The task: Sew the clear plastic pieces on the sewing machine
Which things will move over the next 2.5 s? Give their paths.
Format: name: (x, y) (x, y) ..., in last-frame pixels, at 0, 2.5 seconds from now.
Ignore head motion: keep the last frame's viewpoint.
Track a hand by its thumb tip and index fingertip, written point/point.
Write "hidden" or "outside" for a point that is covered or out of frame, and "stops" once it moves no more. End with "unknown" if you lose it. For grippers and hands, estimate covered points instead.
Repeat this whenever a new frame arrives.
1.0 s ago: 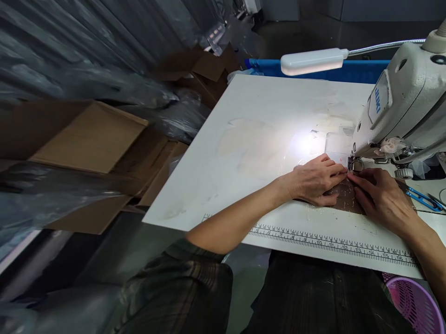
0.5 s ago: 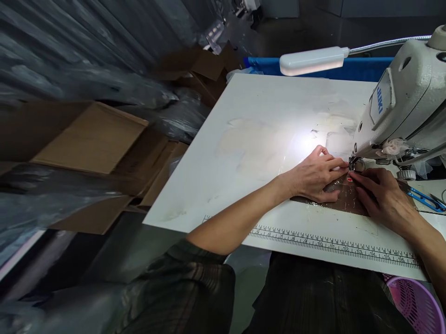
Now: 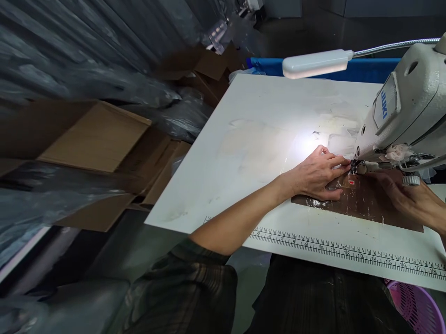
left hand: (342, 190)/(349, 171) (314, 121)/(313, 129)

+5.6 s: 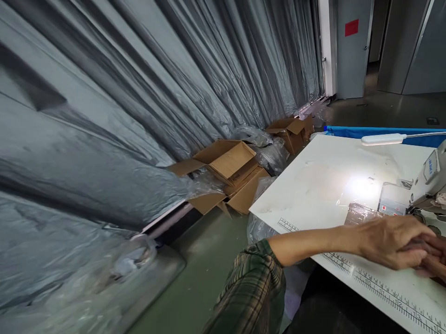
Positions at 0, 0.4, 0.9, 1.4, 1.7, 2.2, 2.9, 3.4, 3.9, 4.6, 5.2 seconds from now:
clear plastic piece: (413, 252) (424, 260) (410, 242) (410, 238) (407, 237) (435, 299) (398, 236) (382, 228) stops
left hand: (425, 263)/(437, 246) (397, 244)/(408, 242) (392, 222)/(393, 222) (393, 201)/(377, 206) (391, 199)/(376, 203) (394, 266)/(389, 256) (394, 217)/(390, 222) (378, 220)/(376, 205) (374, 216)/(371, 199) (372, 218)/(371, 201) (368, 216)/(371, 204)
right hand: (411, 247)/(397, 243) outside/(423, 246) (419, 236)/(416, 240) (430, 222)/(423, 235) (433, 222)/(426, 232) outside (412, 235)/(414, 236) (410, 241)/(396, 227) (418, 236)/(400, 224) (416, 242)/(396, 228) (425, 244)/(402, 232)

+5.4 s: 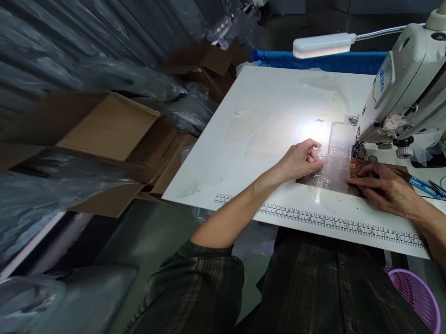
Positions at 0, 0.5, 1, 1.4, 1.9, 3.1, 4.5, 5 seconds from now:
clear plastic piece: (332, 172) (335, 171) (337, 171) (337, 173) (337, 171) (339, 169) (337, 155) (336, 148)
left hand: (319, 165)/(323, 150) (341, 170)/(340, 168) (347, 164)/(351, 151) (346, 166)/(351, 153) (347, 166)/(352, 154) (344, 173)/(345, 166) (345, 177)/(345, 177) (343, 174)/(338, 180)
right hand: (362, 184)/(346, 181) (361, 185)/(345, 183) (359, 176)/(347, 169) (360, 176)/(348, 169) (361, 175)/(347, 171) (361, 176)/(347, 168) (355, 176)/(351, 177) (359, 175)/(349, 166)

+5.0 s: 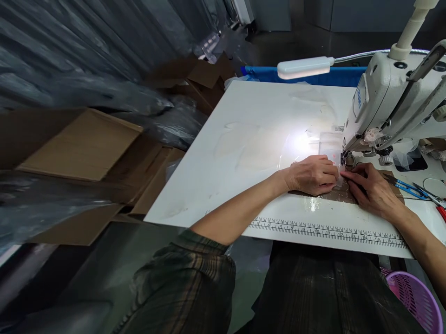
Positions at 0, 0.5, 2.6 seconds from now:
clear plastic piece: (326, 157) (325, 150) (324, 139)
left hand: (334, 181)/(330, 188) (330, 185)/(335, 185) (333, 173)/(338, 159)
right hand: (349, 182)/(340, 173) (348, 181)/(337, 171) (363, 165)/(366, 171)

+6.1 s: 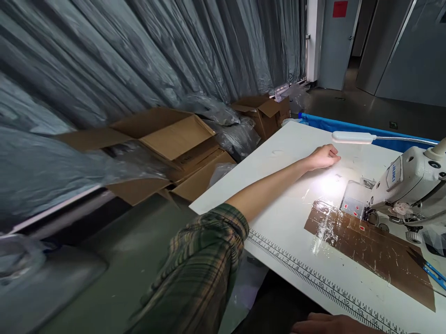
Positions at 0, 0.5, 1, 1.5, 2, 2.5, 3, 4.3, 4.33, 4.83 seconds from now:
clear plastic piece: hidden hidden (307, 188) (307, 188) (304, 188) (298, 184) (302, 185) (178, 150) (180, 151) (333, 265)
left hand: (338, 158)/(337, 157) (305, 186)/(297, 185) (302, 179)/(292, 186) (303, 179)/(295, 185) (302, 177)/(294, 184) (301, 170)/(294, 178) (306, 184)/(308, 175) (158, 132)/(152, 136) (160, 131)/(153, 137) (356, 246)/(346, 222)

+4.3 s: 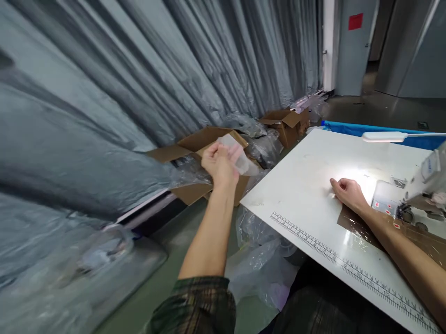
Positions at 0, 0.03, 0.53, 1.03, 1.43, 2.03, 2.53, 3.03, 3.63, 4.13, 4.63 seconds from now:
clear plastic piece: (237, 155) (239, 156) (372, 244) (395, 257) (408, 241) (392, 233) (380, 227) stops
left hand: (226, 142)/(223, 145) (228, 141)/(224, 145) (395, 223)/(381, 208) (377, 239)/(381, 223) (375, 215)/(387, 217) (389, 212)/(381, 225) (371, 214)/(370, 203) (372, 211)/(367, 200) (372, 212)/(366, 200) (379, 206)/(372, 204) (393, 225)/(391, 214)
right hand: (329, 180)/(337, 194) (330, 180)/(338, 194) (366, 255)/(365, 262) (414, 284)/(407, 276) (420, 235)/(441, 247) (402, 228)/(399, 229) (401, 238)/(389, 223) (406, 234)/(392, 220) (410, 240)/(390, 230) (405, 247)/(387, 237) (406, 238)/(389, 230)

